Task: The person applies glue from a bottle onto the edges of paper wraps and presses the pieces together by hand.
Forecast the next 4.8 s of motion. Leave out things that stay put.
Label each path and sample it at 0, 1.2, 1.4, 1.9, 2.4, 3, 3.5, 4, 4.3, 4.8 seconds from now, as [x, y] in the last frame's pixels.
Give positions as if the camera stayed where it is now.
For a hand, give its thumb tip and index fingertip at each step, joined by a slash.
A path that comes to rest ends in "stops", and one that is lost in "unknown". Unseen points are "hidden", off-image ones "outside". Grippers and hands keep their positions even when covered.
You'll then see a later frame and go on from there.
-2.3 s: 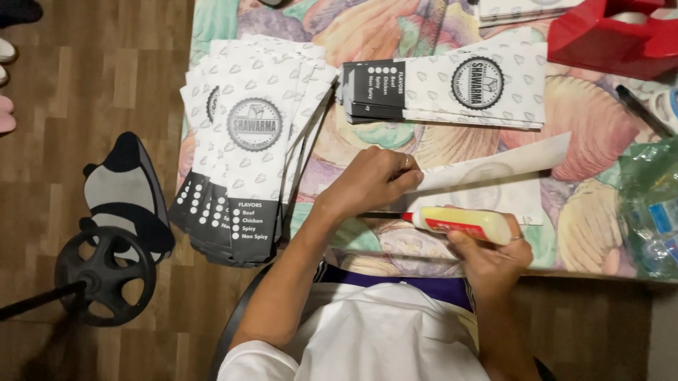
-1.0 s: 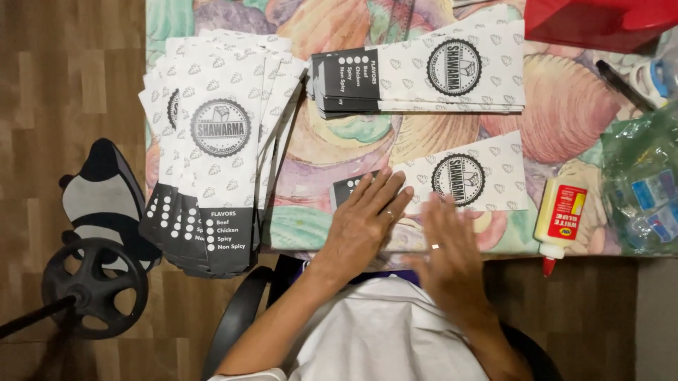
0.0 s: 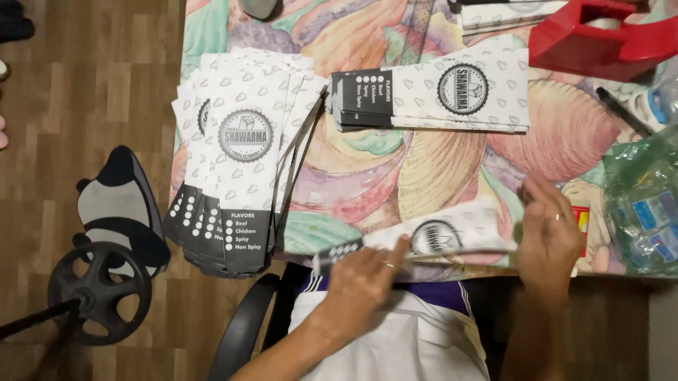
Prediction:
white glue bottle with red nozzle: [578, 228] [562, 235] [593, 230] [535, 214] [592, 209] [443, 218] [562, 207] [591, 212] [594, 221] [577, 216]
printed shawarma paper wrap: [415, 240] [248, 161] stops
printed shawarma paper wrap: [436, 92] [432, 183] [434, 182] [433, 182] [435, 184] [436, 183] [435, 184] [440, 185] [433, 184] [433, 183]
left hand: [381, 269]/[399, 242] [405, 214]/[406, 201] [395, 209]/[403, 203] [395, 194]/[393, 196] [394, 192]/[391, 198] [388, 181]/[388, 186] [392, 178]/[387, 190] [392, 183]/[385, 198] [406, 215]/[399, 200] [404, 220]/[414, 210]
right hand: [528, 200]/[524, 180] [552, 227]/[591, 216] [597, 226]/[616, 223] [532, 216]/[564, 209] [592, 203]/[625, 204] [442, 227]/[469, 211] [566, 204]/[590, 202] [590, 208]/[626, 206] [614, 205]/[635, 199] [437, 236]/[455, 196]

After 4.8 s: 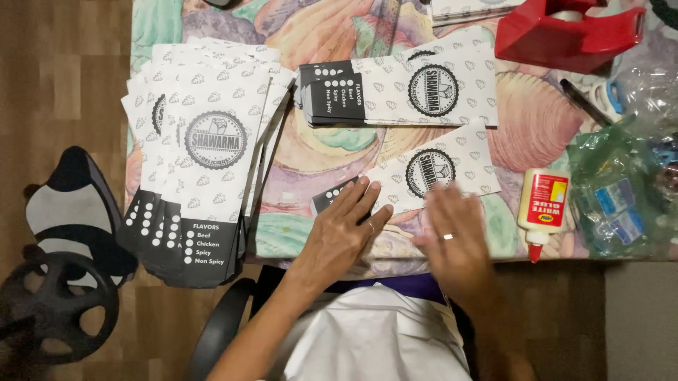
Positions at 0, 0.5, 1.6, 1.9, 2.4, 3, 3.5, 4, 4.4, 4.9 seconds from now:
white glue bottle with red nozzle: [543, 206] [543, 206] [543, 206] [543, 206] [543, 206] [543, 206] [543, 206] [543, 206] [549, 208] [582, 226]
printed shawarma paper wrap: [410, 181] [410, 184] [390, 228] [391, 227] [392, 230] [391, 229] [377, 225] [186, 162] stops
printed shawarma paper wrap: [407, 93] [407, 93] [407, 93] [407, 93] [407, 93] [407, 93] [407, 93] [412, 165] [416, 200] [412, 194]
left hand: [382, 219]/[392, 209] [340, 237]/[332, 225] [370, 260]/[378, 252] [380, 262]/[387, 255] [382, 263]/[386, 258] [381, 263]/[385, 256] [334, 248]/[340, 234] [166, 176]/[136, 171] [382, 227]/[377, 208] [379, 212]/[376, 211]
right hand: [416, 235]/[432, 195] [447, 223]/[492, 188] [450, 260]/[449, 251] [451, 259]/[446, 255] [454, 260]/[446, 256] [452, 260]/[448, 257] [477, 155]/[476, 146] [439, 178]/[429, 171] [538, 215]/[561, 202] [568, 226]/[589, 221]

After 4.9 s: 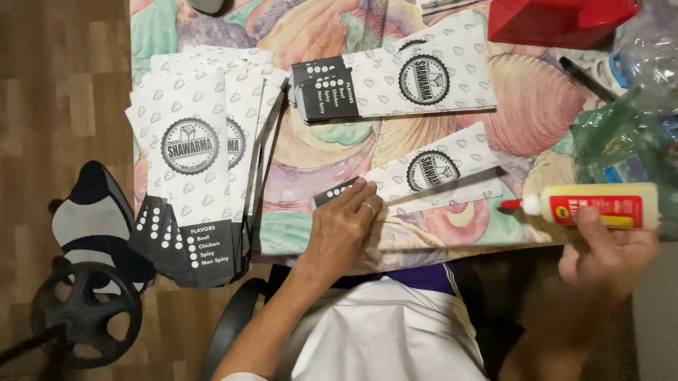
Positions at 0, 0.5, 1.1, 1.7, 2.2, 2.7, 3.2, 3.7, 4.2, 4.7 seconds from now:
white glue bottle with red nozzle: [591, 205] [545, 208] [553, 204] [407, 215] [573, 190] [587, 203] [560, 198] [550, 191] stops
left hand: [380, 202]/[377, 201] [372, 192]/[367, 196] [370, 188]/[362, 196] [362, 177]/[361, 184] [371, 186]/[365, 192] [376, 197]/[372, 199] [364, 207]/[375, 214] [385, 211]/[385, 214] [385, 211]/[386, 210] [382, 237]/[382, 212]
right hand: [577, 206]/[600, 199] [534, 210]/[559, 199] [542, 202]/[567, 197] [400, 225]/[417, 211] [578, 189]/[607, 172] [582, 199]/[606, 198] [566, 188]/[583, 179] [466, 196]/[463, 195] [469, 190]/[467, 193] [448, 210]/[449, 191]

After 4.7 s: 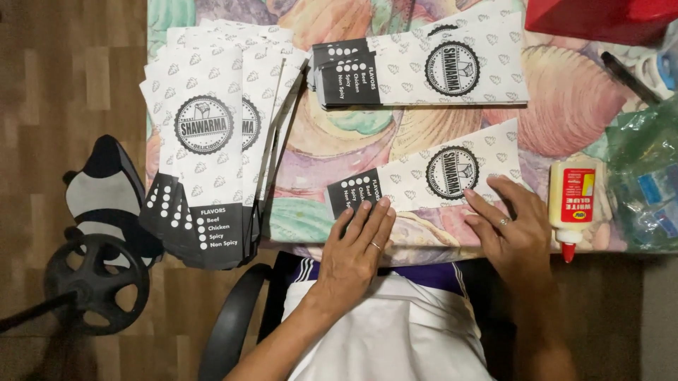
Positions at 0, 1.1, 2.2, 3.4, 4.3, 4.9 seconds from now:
white glue bottle with red nozzle: [573, 202] [573, 202] [573, 202] [565, 207] [559, 213] [592, 214]
printed shawarma paper wrap: [428, 179] [432, 177] [421, 200] [221, 135] stops
printed shawarma paper wrap: [424, 74] [424, 74] [424, 74] [425, 172] stops
left hand: [393, 237]/[395, 212] [436, 200]/[426, 157] [392, 231]/[409, 207] [397, 200]/[405, 179] [396, 166]/[381, 178] [399, 164]/[381, 178]
right hand: [464, 214]/[467, 193] [451, 196]/[476, 136] [517, 142]/[522, 111] [552, 216]/[598, 196] [544, 210]/[579, 202] [578, 210]/[616, 213]

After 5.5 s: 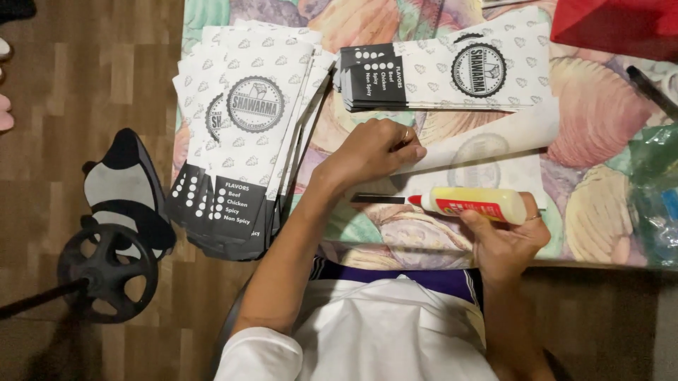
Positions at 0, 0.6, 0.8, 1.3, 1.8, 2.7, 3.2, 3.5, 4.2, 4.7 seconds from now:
white glue bottle with red nozzle: [472, 204] [447, 194] [579, 188] [590, 201] stops
left hand: [420, 151]/[409, 160] [422, 154]/[413, 164] [421, 177]/[410, 189] [415, 198]/[417, 195] [415, 201]/[418, 196] [409, 217]/[414, 201] [445, 192]/[429, 186] [426, 179]/[414, 153] [409, 215]/[410, 190] [423, 225]/[409, 189]
right hand: [465, 211]/[493, 205] [445, 200]/[465, 189] [583, 182]/[601, 170] [500, 202]/[501, 197] [502, 199]/[498, 198] [451, 186]/[450, 180] [468, 202]/[481, 146] [470, 204]/[494, 143] [433, 212]/[464, 148] [433, 244]/[471, 182]

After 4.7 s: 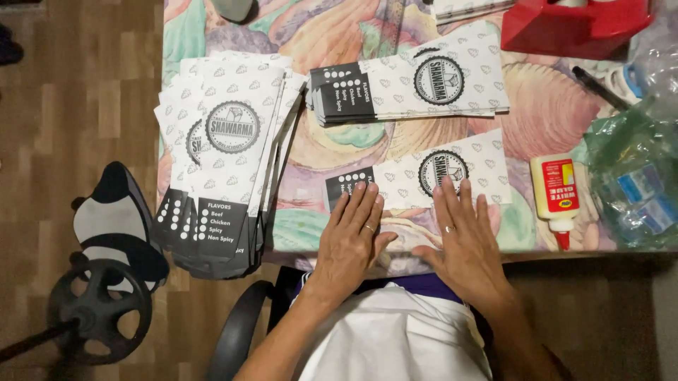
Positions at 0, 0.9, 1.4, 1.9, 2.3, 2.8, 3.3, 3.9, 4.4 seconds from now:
white glue bottle with red nozzle: [556, 194] [556, 194] [556, 194] [552, 206] [546, 210] [581, 205] [590, 205] [438, 208] [450, 195]
printed shawarma paper wrap: [420, 179] [271, 139] [230, 155] stops
printed shawarma paper wrap: [413, 86] [415, 85] [425, 178] [425, 180] [427, 180] [427, 182] [427, 182] [428, 171] [427, 165]
left hand: [400, 229]/[383, 195] [238, 207]/[220, 195] [286, 201]/[271, 192] [383, 210]/[394, 191] [381, 182]/[378, 190] [382, 181]/[375, 189] [384, 177]/[372, 190] [377, 169]/[376, 176] [381, 175]/[380, 182]
right hand: [412, 246]/[442, 184] [446, 119]/[441, 91] [457, 207]/[454, 186] [541, 212]/[570, 197] [540, 211]/[568, 202] [575, 204]/[606, 199] [582, 203]/[616, 202] [437, 217]/[460, 204] [457, 201]/[472, 192]

